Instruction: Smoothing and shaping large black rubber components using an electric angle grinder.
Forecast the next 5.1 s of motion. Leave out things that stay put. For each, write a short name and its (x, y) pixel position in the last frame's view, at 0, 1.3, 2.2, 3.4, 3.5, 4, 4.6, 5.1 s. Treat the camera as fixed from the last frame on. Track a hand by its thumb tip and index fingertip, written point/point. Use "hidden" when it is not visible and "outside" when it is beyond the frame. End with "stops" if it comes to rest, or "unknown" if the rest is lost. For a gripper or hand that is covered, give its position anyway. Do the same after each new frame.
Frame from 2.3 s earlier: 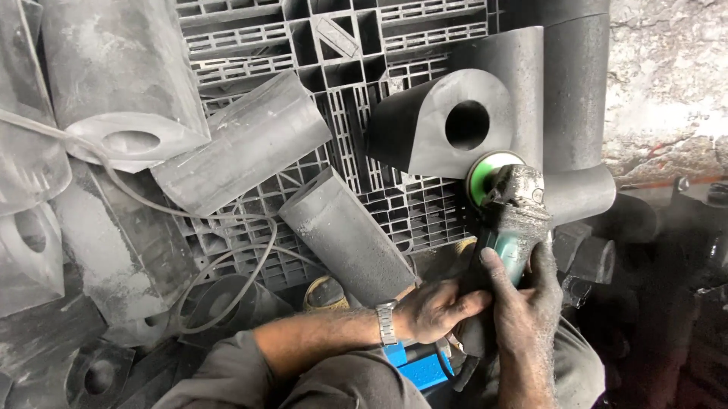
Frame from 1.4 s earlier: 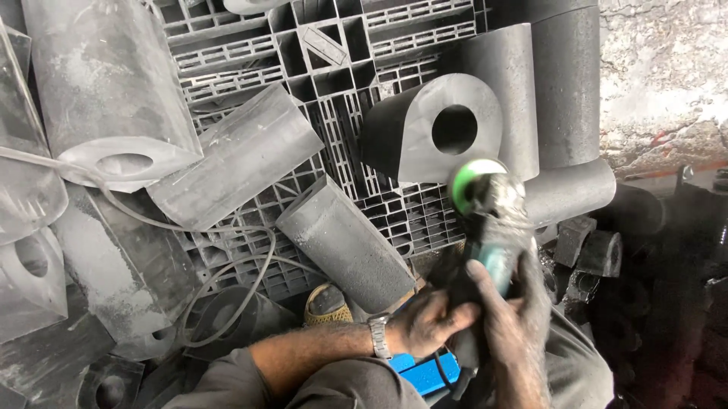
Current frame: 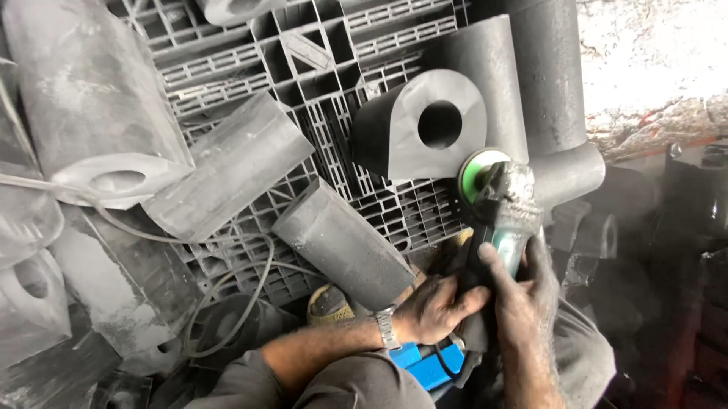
angle grinder with green disc: (500, 236) (436, 242) (516, 246) (454, 196) (458, 170) (479, 145) (504, 156) (476, 154)
left hand: (485, 290)/(492, 273) (442, 314)/(450, 304) (493, 302)/(496, 278) (456, 265)/(469, 248) (451, 244)/(466, 218) (465, 216)/(474, 216) (483, 218)/(495, 203) (471, 223)/(482, 220)
right hand: (486, 242)/(525, 212) (431, 276)/(474, 223) (496, 259)/(536, 229) (439, 223)/(492, 185) (439, 195)/(495, 158) (456, 168)/(511, 136) (477, 169)/(528, 135) (457, 176)/(509, 134)

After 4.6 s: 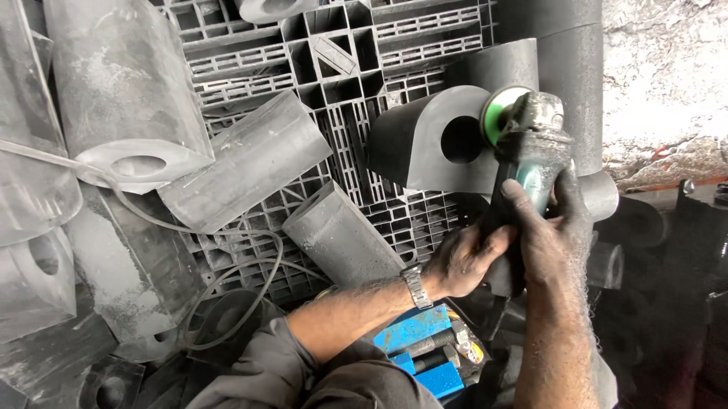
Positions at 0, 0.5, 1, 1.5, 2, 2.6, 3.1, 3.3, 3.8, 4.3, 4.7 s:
angle grinder with green disc: (528, 176) (499, 171) (477, 202) (529, 199) (527, 183) (521, 187) (517, 193) (512, 245) (522, 243) (521, 254) (502, 239)
left hand: (503, 235)/(514, 221) (490, 239)/(499, 236) (469, 272)/(476, 268) (510, 257)/(515, 249) (507, 246)/(511, 237) (504, 250)/(505, 248) (501, 258)/(500, 257) (499, 293)/(505, 276) (504, 283)/(503, 273) (502, 302)/(504, 282) (488, 274)/(501, 269)
right hand: (502, 187)/(552, 157) (481, 192)/(533, 155) (460, 225)/(505, 195) (509, 209)/(552, 183) (504, 199)/(558, 166) (500, 201)/(543, 173) (501, 212)/(534, 186) (495, 248)/(532, 218) (509, 238)/(544, 216) (510, 255)/(538, 235) (495, 243)/(531, 221)

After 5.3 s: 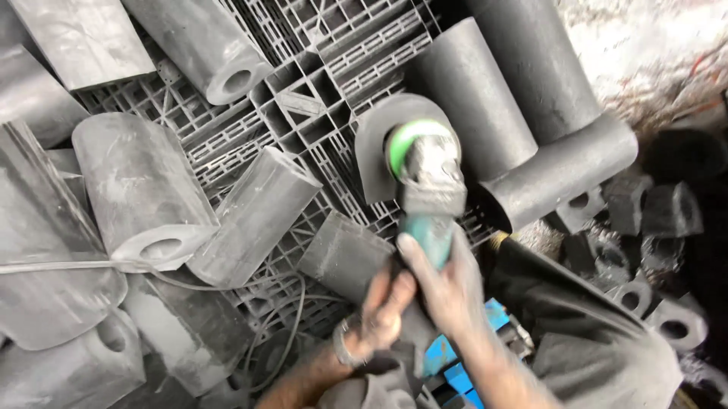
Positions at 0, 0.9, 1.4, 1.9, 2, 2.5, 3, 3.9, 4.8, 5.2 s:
angle grinder with green disc: (429, 225) (447, 172) (439, 166) (440, 188) (445, 197) (438, 222) (491, 227) (438, 145) (422, 152) (424, 158)
left hand: (405, 277)/(422, 249) (416, 198)/(424, 195) (409, 194)/(424, 194) (401, 216)/(416, 220) (394, 231)/(403, 229) (408, 251)/(423, 238) (469, 256)/(475, 256) (445, 188)/(466, 181) (432, 195)/(451, 185) (437, 201)/(452, 183)
right hand: (410, 240)/(437, 209) (458, 167)/(436, 170) (453, 165)/(430, 169) (450, 188)/(435, 187) (453, 194)/(437, 190) (433, 225)/(425, 216) (503, 230)/(483, 215) (442, 153)/(448, 137) (427, 164)/(443, 145) (429, 170)/(448, 149)

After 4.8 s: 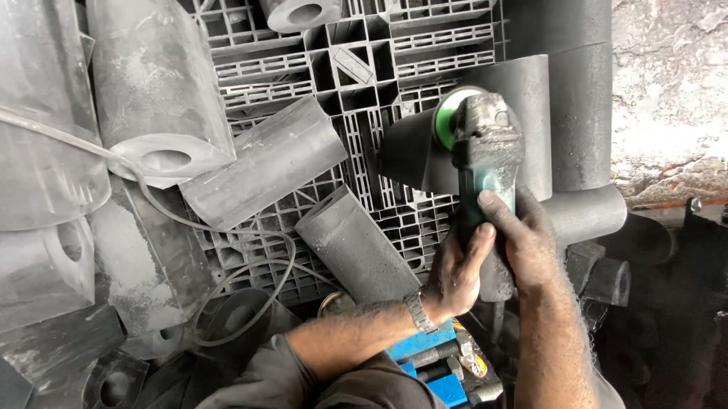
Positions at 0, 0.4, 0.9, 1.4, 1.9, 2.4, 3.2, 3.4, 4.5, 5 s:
angle grinder with green disc: (487, 182) (486, 188) (486, 177) (493, 168) (520, 209) (483, 174) (496, 175) (497, 186) (535, 180) (482, 187)
left hand: (492, 228)/(502, 222) (495, 236)/(504, 221) (493, 223)/(502, 219) (494, 218)/(504, 213) (509, 256)/(508, 251) (480, 230)/(490, 222) (490, 235)/(497, 221) (495, 236)/(504, 227) (524, 226)/(527, 230) (485, 236)/(493, 239)
right hand: (492, 197)/(499, 181) (492, 203)/(500, 185) (494, 187)/(497, 170) (503, 180)/(498, 168) (541, 218)/(524, 207) (495, 181)/(492, 174) (504, 179)/(503, 171) (509, 191)/(508, 178) (550, 184)/(537, 173) (488, 194)/(491, 180)

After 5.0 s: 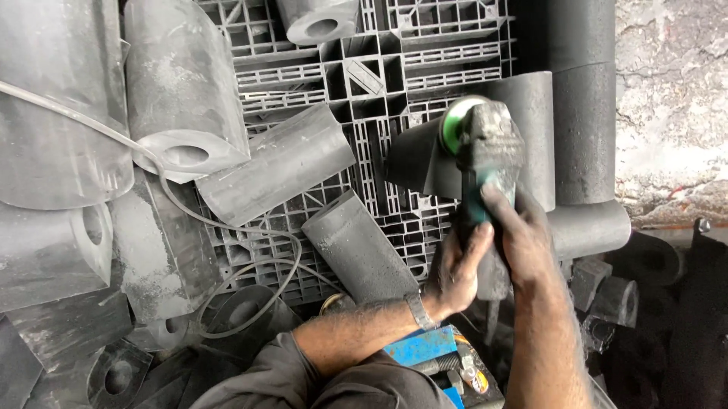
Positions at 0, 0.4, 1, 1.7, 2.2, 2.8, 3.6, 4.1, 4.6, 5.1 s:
angle grinder with green disc: (487, 185) (533, 228) (527, 214) (539, 286) (570, 322) (582, 315) (588, 312) (569, 303) (564, 305) (560, 305)
left hand: (489, 231)/(496, 236) (519, 271)/(524, 274) (512, 254)/(515, 257) (512, 285)/(499, 284) (509, 262)/(514, 211) (527, 105)/(513, 52) (480, 293)/(478, 255) (512, 172)/(509, 107) (507, 257)/(501, 188) (520, 245)/(518, 179)
right hand: (493, 190)/(496, 180) (547, 233)/(533, 229) (534, 222)/(524, 215) (562, 286)/(537, 272) (602, 331)/(568, 304) (616, 326)/(586, 301) (621, 321)/(585, 290) (601, 312)/(567, 286) (595, 313)/(562, 288) (590, 314)/(556, 289)

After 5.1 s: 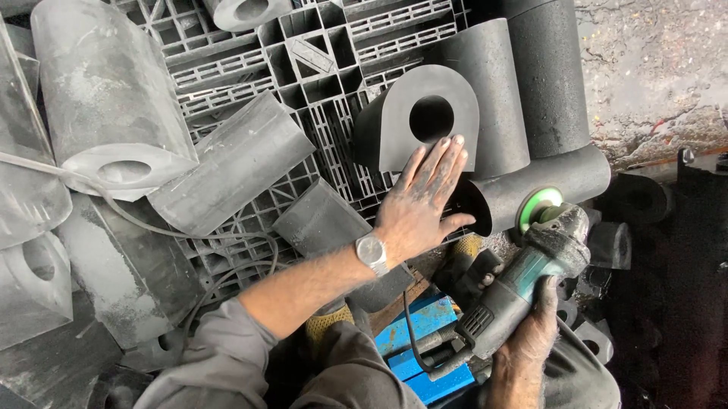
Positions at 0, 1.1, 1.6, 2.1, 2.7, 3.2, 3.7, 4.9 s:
angle grinder with green disc: (528, 275) (470, 219) (473, 218) (479, 217) (543, 277) (553, 285) (540, 283) (603, 293)
black D-shaped rubber block with hole: (417, 122) (417, 122) (417, 122) (417, 122) (417, 122) (417, 122) (411, 74) (417, 189)
left hand: (474, 221)/(461, 151) (445, 280)/(449, 274) (449, 268)/(453, 271) (450, 274)/(441, 279) (481, 209)/(493, 149) (444, 181)/(437, 122) (443, 98)/(421, 50) (427, 285)/(423, 279)
right hand: (556, 281)/(524, 259) (479, 220)/(475, 207) (483, 214)/(479, 201) (494, 221)/(480, 209) (568, 283)/(536, 261) (579, 294)/(546, 271) (565, 288)/(532, 266) (628, 315)/(590, 283)

